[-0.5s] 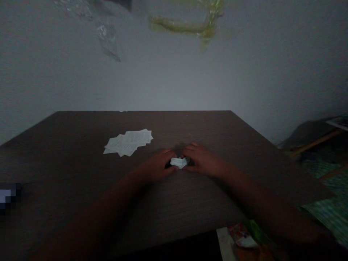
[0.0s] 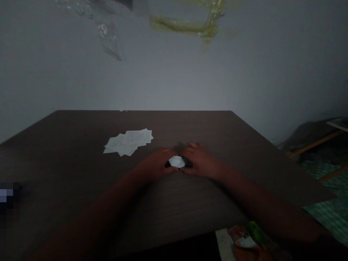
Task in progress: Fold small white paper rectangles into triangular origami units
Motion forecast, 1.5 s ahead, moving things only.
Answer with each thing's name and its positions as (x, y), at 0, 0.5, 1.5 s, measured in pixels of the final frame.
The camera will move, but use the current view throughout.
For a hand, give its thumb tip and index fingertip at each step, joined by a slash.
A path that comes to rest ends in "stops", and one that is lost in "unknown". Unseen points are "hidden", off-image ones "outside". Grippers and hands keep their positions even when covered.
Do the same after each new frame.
left hand: (176, 168)/(178, 159) (176, 167)/(178, 162) (172, 169)/(173, 169)
right hand: (181, 169)/(178, 160) (180, 169)/(180, 163) (178, 169)/(175, 169)

